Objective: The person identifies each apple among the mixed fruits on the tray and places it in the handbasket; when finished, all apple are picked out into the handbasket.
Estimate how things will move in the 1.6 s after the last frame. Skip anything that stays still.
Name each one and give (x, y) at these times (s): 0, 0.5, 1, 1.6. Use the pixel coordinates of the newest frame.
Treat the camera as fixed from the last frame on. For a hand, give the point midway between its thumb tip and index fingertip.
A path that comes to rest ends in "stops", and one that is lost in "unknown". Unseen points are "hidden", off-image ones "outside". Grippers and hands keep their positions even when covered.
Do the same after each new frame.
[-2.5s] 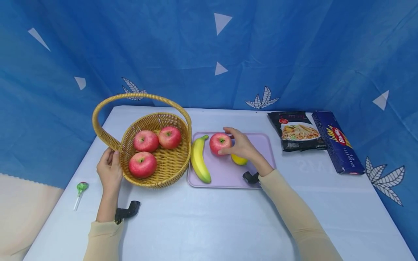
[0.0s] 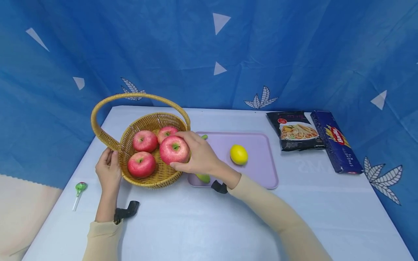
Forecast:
red apple: (174, 150) (166, 154) (165, 157) (164, 159)
right hand: (171, 151) (165, 154) (164, 158) (162, 161)

